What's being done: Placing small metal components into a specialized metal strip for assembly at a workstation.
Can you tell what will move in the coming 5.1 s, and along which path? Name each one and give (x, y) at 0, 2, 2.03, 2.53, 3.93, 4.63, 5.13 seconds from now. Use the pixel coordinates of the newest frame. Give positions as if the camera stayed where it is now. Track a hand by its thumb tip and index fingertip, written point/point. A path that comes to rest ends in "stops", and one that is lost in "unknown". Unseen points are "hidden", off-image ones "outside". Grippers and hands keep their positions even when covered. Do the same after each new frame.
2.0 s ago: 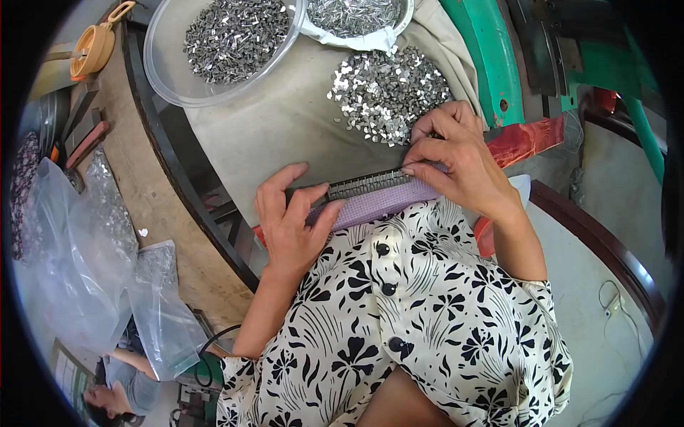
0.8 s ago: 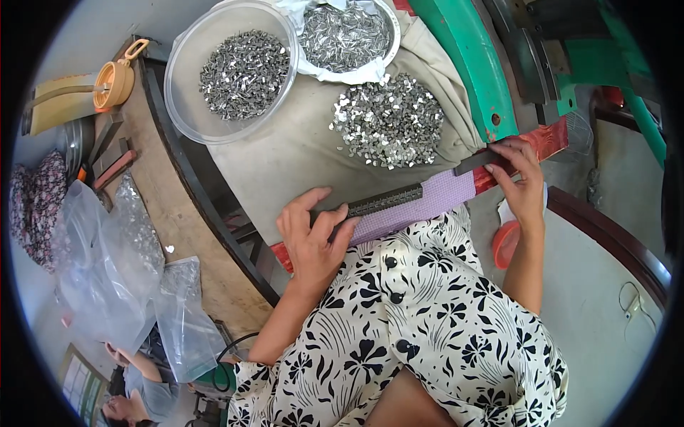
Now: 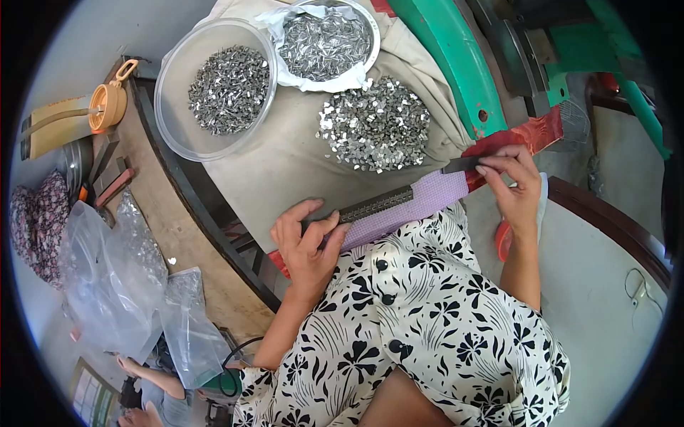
slotted metal strip: (366, 208) (366, 206) (366, 206) (368, 204) (367, 217) (485, 140) (536, 92)
flat dark metal bar: (468, 163) (469, 163) (469, 163) (459, 189) (377, 216) (495, 138) (542, 92)
left hand: (342, 229)/(332, 219) (340, 228)/(331, 217) (340, 228)/(331, 217) (330, 224)/(318, 214) (343, 240)/(338, 222) (452, 139)/(471, 118) (520, 60)/(523, 52)
right hand: (478, 174)/(481, 157) (483, 174)/(485, 153) (482, 173)/(485, 153) (474, 201)/(476, 180) (410, 213)/(410, 195) (516, 164)/(532, 148) (543, 129)/(558, 120)

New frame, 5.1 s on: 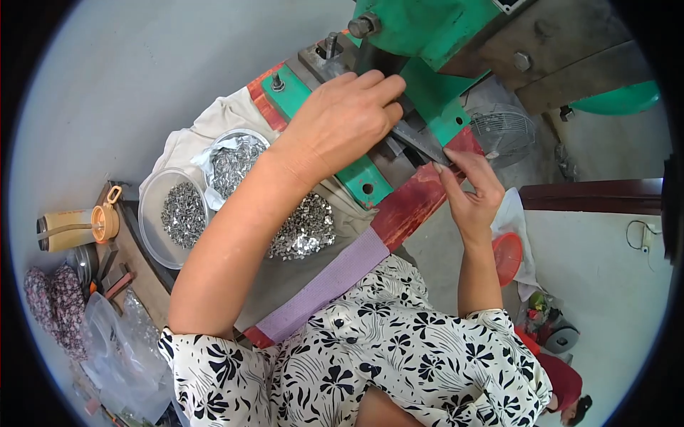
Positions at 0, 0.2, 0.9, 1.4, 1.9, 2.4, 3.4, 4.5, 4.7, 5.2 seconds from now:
slotted metal strip: (411, 142) (422, 154) (427, 172) (393, 141) (389, 136) (393, 135) (387, 134) (369, 114) (367, 114) (383, 131)
flat dark metal bar: (417, 139) (426, 151) (431, 171) (396, 137) (393, 133) (396, 130) (389, 130) (370, 110) (368, 111) (384, 128)
left hand: (381, 125)/(380, 117) (394, 132)/(391, 125) (396, 147)/(392, 146) (390, 185)/(407, 149) (372, 165)/(392, 130) (371, 162)/(392, 129) (388, 169)/(347, 104) (374, 124)/(340, 71) (373, 127)/(338, 73) (384, 160)/(348, 102)
right hand: (439, 168)/(449, 153) (442, 183)/(451, 168) (437, 193)/(448, 180) (423, 187)/(434, 172) (412, 167)/(421, 154) (407, 114)/(402, 105) (608, 117)/(611, 106) unknown

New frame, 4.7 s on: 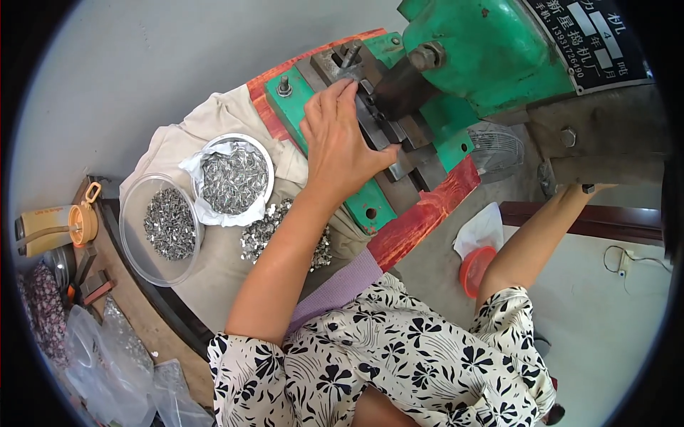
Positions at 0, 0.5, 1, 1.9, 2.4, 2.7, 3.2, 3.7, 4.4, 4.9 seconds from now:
slotted metal strip: (378, 131) (394, 152) (396, 152) (415, 155) (297, 233) (152, 227) (250, 288) (311, 303) (305, 306) (305, 306)
flat dark metal bar: (382, 129) (397, 150) (400, 150) (418, 152) (302, 226) (154, 202) (385, 259) (387, 234) (373, 245) (373, 245)
left hand: (382, 144)/(356, 83) (389, 180)/(362, 116) (395, 190)/(361, 116) (395, 224)/(395, 198) (257, 237)/(271, 226) (147, 237)/(140, 208) (235, 307)/(245, 287) (308, 324)/(302, 307) (259, 281)/(256, 269) (253, 275)/(251, 267)
right hand: (635, 142)/(628, 125) (647, 159)/(645, 147) (541, 147)/(540, 140) (446, 182)/(448, 179) (332, 226)/(332, 207) (171, 206)/(175, 188) (395, 239)/(393, 236) (396, 231)/(402, 218) (300, 281)/(293, 274) (283, 273)/(271, 268)

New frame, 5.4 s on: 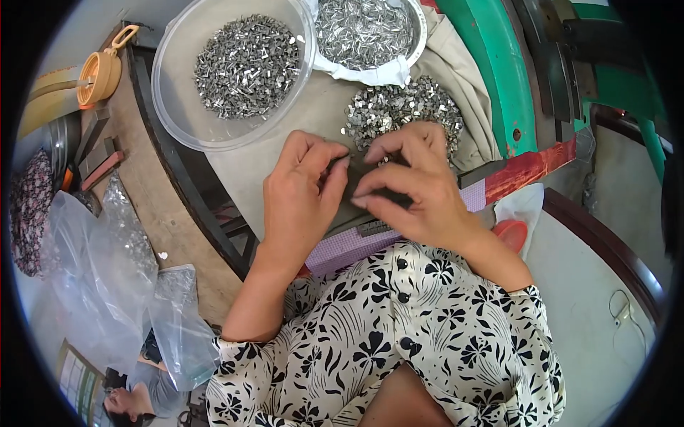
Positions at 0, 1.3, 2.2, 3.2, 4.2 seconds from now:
left hand: (340, 164)/(339, 154) (337, 177)/(336, 170) (336, 218)/(335, 209) (365, 244)/(357, 225) (369, 240)/(367, 221)
right hand: (366, 199)/(369, 190) (394, 237)/(394, 229) (414, 185)/(409, 176) (388, 209)/(393, 203) (390, 185)/(389, 176)

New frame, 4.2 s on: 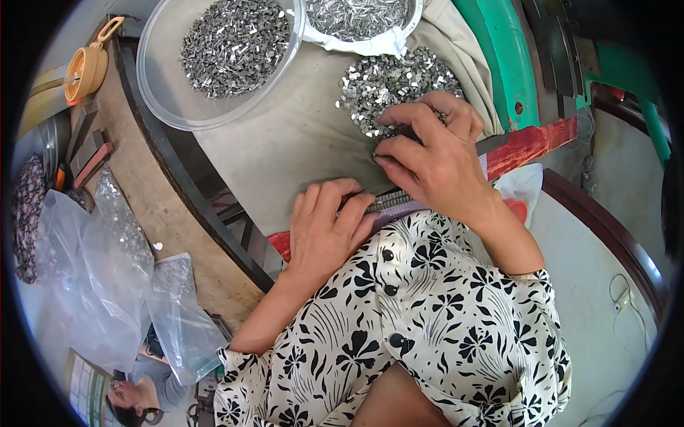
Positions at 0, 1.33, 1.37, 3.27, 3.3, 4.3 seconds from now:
left hand: (368, 219)/(365, 199) (363, 174)/(364, 167) (362, 174)/(363, 167) (371, 156)/(376, 142) (367, 173)/(373, 158) (376, 220)/(371, 204)
right hand: (388, 161)/(387, 152) (408, 167)/(400, 157) (406, 168)/(397, 158) (408, 184)/(409, 176) (409, 192)/(410, 185) (397, 200)/(392, 194)

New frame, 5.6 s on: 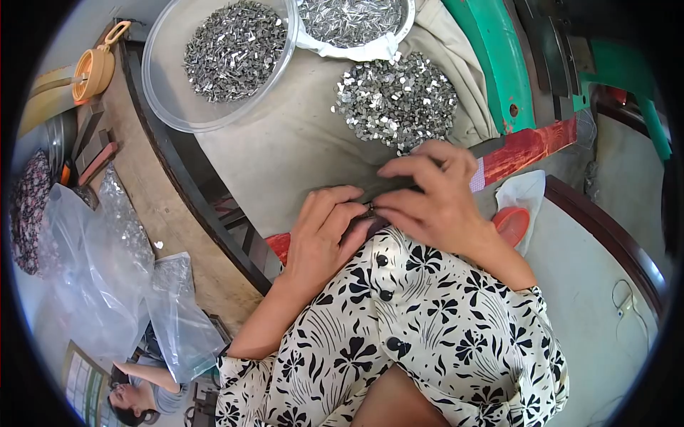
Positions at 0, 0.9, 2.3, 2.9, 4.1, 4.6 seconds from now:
slotted metal strip: (371, 210) (395, 201) (395, 203) (383, 204) (383, 198) (389, 197)
left hand: (363, 223)/(359, 210) (373, 217)/(368, 207) (377, 225)/(377, 209) (350, 228)/(346, 217) (356, 222)/(355, 199) (377, 215)/(377, 203)
right hand: (389, 213)/(387, 205) (396, 163)/(397, 155) (410, 169)/(412, 160) (413, 168)/(417, 161) (408, 168)/(409, 162) (420, 170)/(420, 163)

